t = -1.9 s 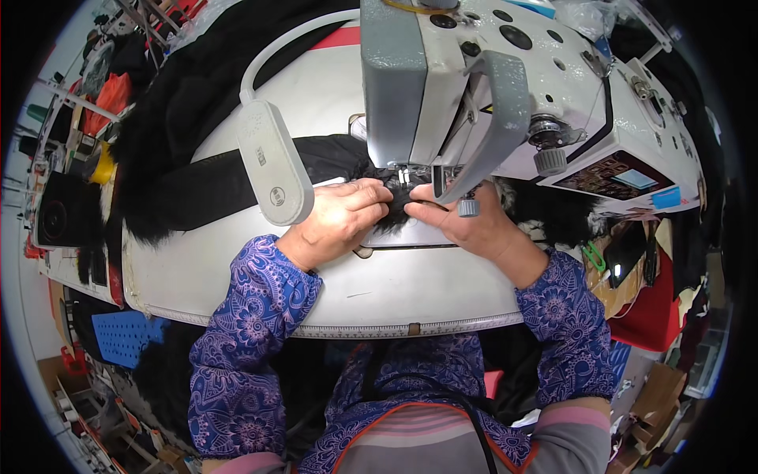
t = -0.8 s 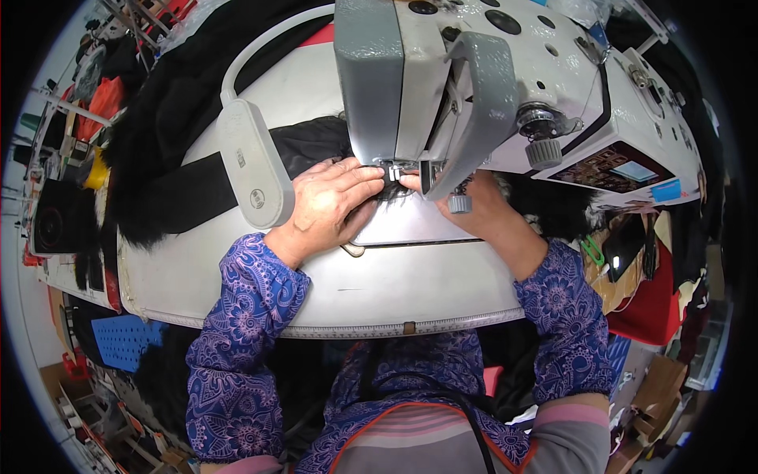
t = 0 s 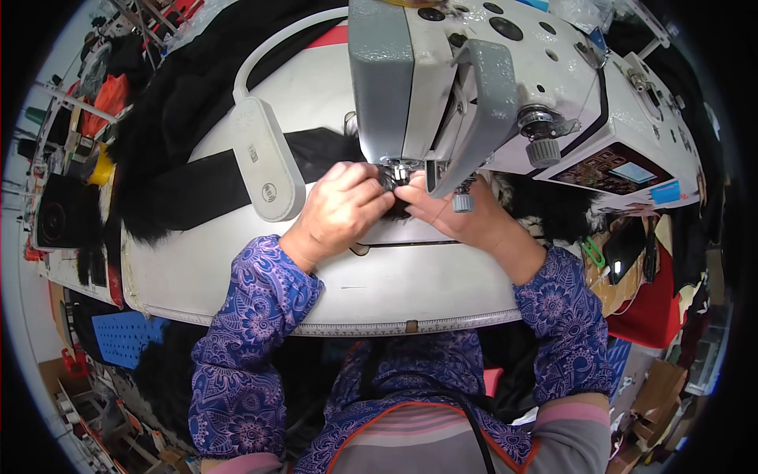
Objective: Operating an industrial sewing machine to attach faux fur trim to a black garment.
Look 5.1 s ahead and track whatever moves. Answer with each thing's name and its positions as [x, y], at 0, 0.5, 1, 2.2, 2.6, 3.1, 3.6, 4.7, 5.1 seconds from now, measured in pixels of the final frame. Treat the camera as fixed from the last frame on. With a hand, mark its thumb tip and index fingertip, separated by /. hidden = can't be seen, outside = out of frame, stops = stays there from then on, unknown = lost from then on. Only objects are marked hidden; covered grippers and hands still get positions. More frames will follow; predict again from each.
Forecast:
left hand: [377, 208]/[389, 192] [369, 207]/[382, 192] [374, 208]/[385, 201] [368, 192]/[377, 185] [354, 181]/[360, 172] [368, 204]/[380, 195] [363, 199]/[377, 187] [362, 203]/[384, 182] [364, 200]/[386, 180]
right hand: [414, 202]/[413, 191] [417, 203]/[421, 191] [418, 212]/[418, 199] [437, 184]/[417, 182] [433, 190]/[434, 185] [419, 197]/[425, 187] [418, 201]/[424, 187] [421, 191]/[425, 179] [429, 182]/[421, 177]

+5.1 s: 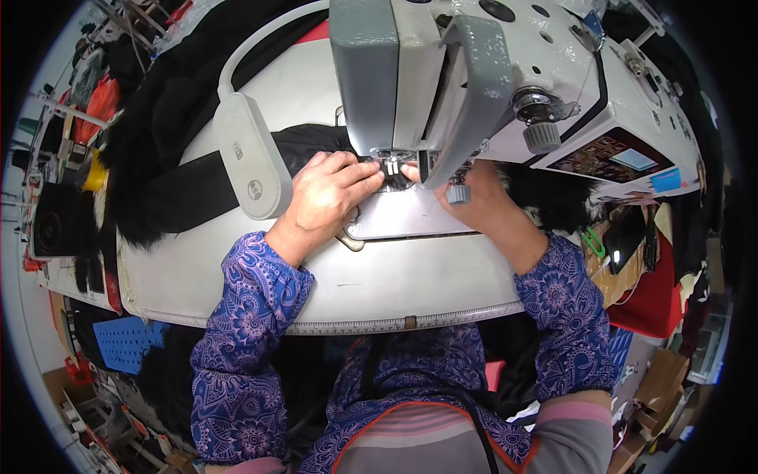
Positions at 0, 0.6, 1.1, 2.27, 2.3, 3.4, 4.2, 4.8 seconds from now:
black faux fur strip: hidden hidden [535, 188] [477, 194] [476, 194] [395, 364] [420, 251] [424, 235]
left hand: [357, 196]/[380, 174] [298, 154]/[281, 136] [277, 198]/[268, 195] [406, 258]/[418, 236] [409, 259]/[422, 239] [403, 405]/[427, 398] [314, 226]/[324, 212] [308, 226]/[325, 214]
right hand: [423, 175]/[415, 170] [460, 192]/[462, 180] [567, 200]/[573, 185] [438, 256]/[435, 241] [439, 256]/[436, 241] [403, 294]/[392, 255] [542, 260]/[489, 227] [550, 241]/[511, 194]

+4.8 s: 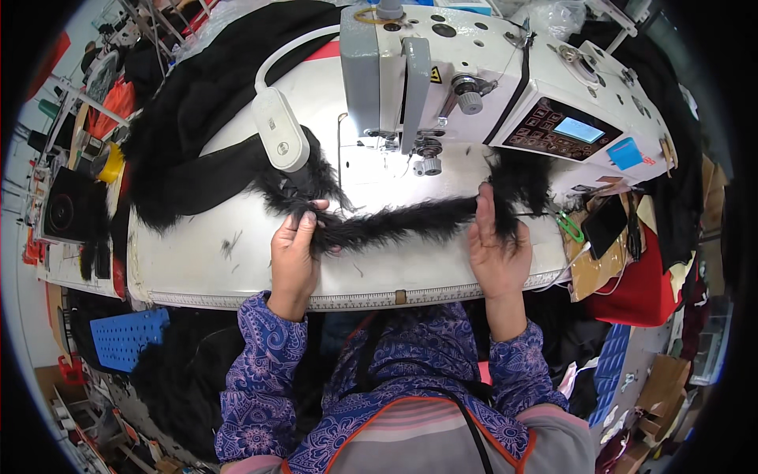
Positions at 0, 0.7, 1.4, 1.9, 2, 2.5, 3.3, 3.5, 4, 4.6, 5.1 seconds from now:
black faux fur strip: [409, 220] [394, 249] [390, 240] [390, 231] [390, 228] [389, 219] [390, 214] [390, 213] [386, 218] [390, 230] [384, 223]
left hand: [309, 213]/[323, 204] [368, 190]/[368, 178] [379, 197]/[379, 186] [377, 183]/[374, 175] [376, 178]/[373, 169] [371, 168]/[372, 162] [370, 163]/[370, 155] [369, 162]/[369, 154] [369, 170]/[370, 162] [375, 181]/[375, 173] [370, 173]/[368, 165]
right hand: [524, 224]/[486, 186] [407, 206]/[413, 194] [397, 198]/[395, 184] [396, 186]/[396, 171] [396, 181]/[397, 166] [393, 173]/[395, 158] [393, 167]/[402, 156] [394, 166]/[403, 155] [395, 171]/[401, 158] [393, 183]/[402, 178] [392, 176]/[398, 161]

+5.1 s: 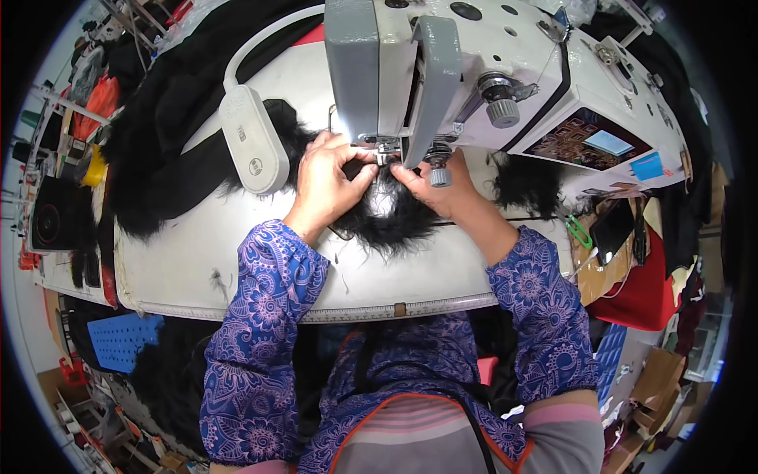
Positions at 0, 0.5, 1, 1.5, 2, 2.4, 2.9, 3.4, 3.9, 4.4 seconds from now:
black garment with fur-trimmed sleeve: [204, 169] [204, 169] [204, 169] [204, 169] [204, 169] [204, 169] [201, 173] [202, 202] [204, 209] [195, 233]
black faux fur strip: [385, 224] [389, 222] [390, 219] [389, 216] [389, 255] [391, 256] [383, 269] [360, 296] [357, 280] [362, 313]
left hand: [370, 169]/[368, 161] [372, 168]/[371, 159] [377, 159]/[370, 153] [370, 164]/[366, 159] [378, 210]/[378, 196] [382, 215]/[381, 201] [265, 180]/[257, 177] [322, 281]/[324, 269] [324, 282]/[308, 260] [338, 298]/[336, 271]
right hand: [393, 172]/[400, 155] [401, 171]/[404, 156] [399, 166]/[405, 150] [396, 165]/[405, 159] [402, 210]/[399, 192] [412, 217]/[399, 200] [403, 238]/[391, 223] [395, 283]/[391, 266] [388, 259]/[390, 239] [374, 281]/[364, 265]

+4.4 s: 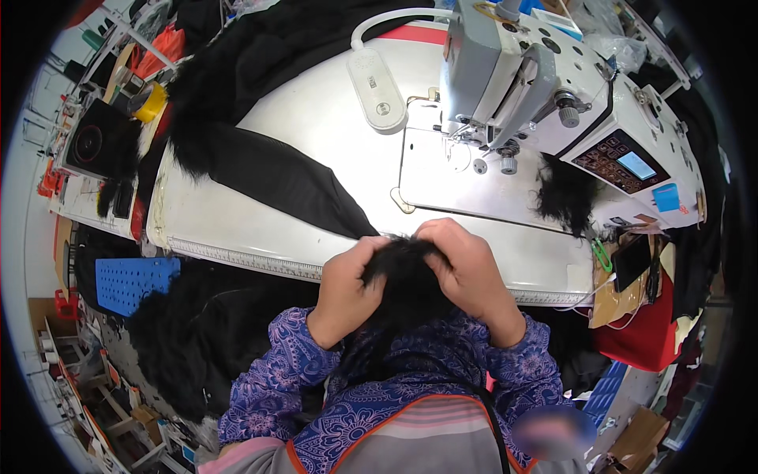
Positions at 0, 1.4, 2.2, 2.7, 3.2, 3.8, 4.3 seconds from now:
black faux fur strip: [405, 284] [422, 283] [394, 262] [407, 259] [376, 264] [404, 279] [409, 265]
left hand: [384, 268]/[389, 241] [389, 280]/[405, 256] [311, 224]/[320, 194] [379, 269]/[380, 233] [359, 252]/[360, 232] [376, 307]/[377, 271] [372, 258]/[380, 253]
right hand: [423, 257]/[418, 239] [443, 252]/[445, 240] [436, 238]/[450, 217] [430, 225]/[443, 213] [395, 301]/[413, 275] [471, 245]/[479, 236] [454, 257]/[466, 243]

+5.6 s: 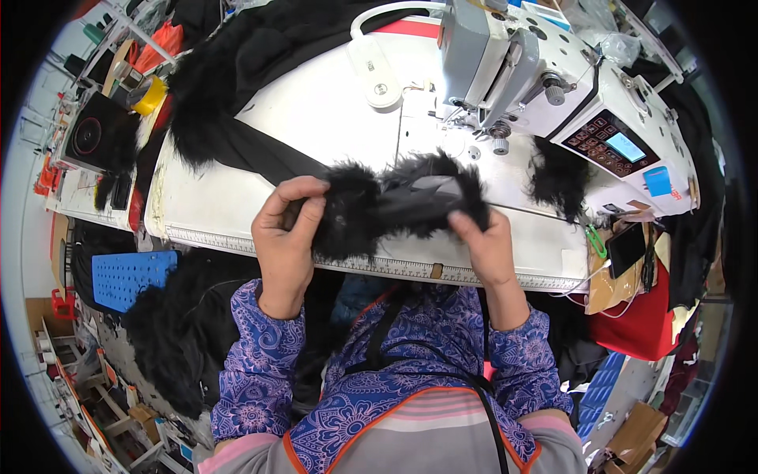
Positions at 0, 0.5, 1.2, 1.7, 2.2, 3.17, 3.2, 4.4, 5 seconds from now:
black garment with fur-trimmed sleeve: [263, 154] [245, 147] [238, 152] [243, 151] [256, 153] [253, 155] [249, 154] [246, 147] [257, 152]
black faux fur strip: [346, 213] [327, 199] [348, 202] [371, 213] [383, 220] [371, 224] [367, 224] [362, 230] [392, 214]
left hand: [322, 198]/[322, 187] [296, 184]/[293, 163] [321, 194]/[335, 150] [351, 207]/[349, 181] [370, 216]/[367, 193] [349, 206]/[348, 193] [349, 205]/[348, 181] [352, 165]/[360, 167] [372, 185]/[380, 181]
right hand: [448, 211]/[444, 199] [465, 198]/[444, 170] [420, 222]/[421, 204] [406, 213]/[405, 201] [394, 212]/[393, 213] [388, 230]/[393, 229] [389, 234]/[394, 231] [408, 256]/[388, 233] [425, 221]/[421, 205]

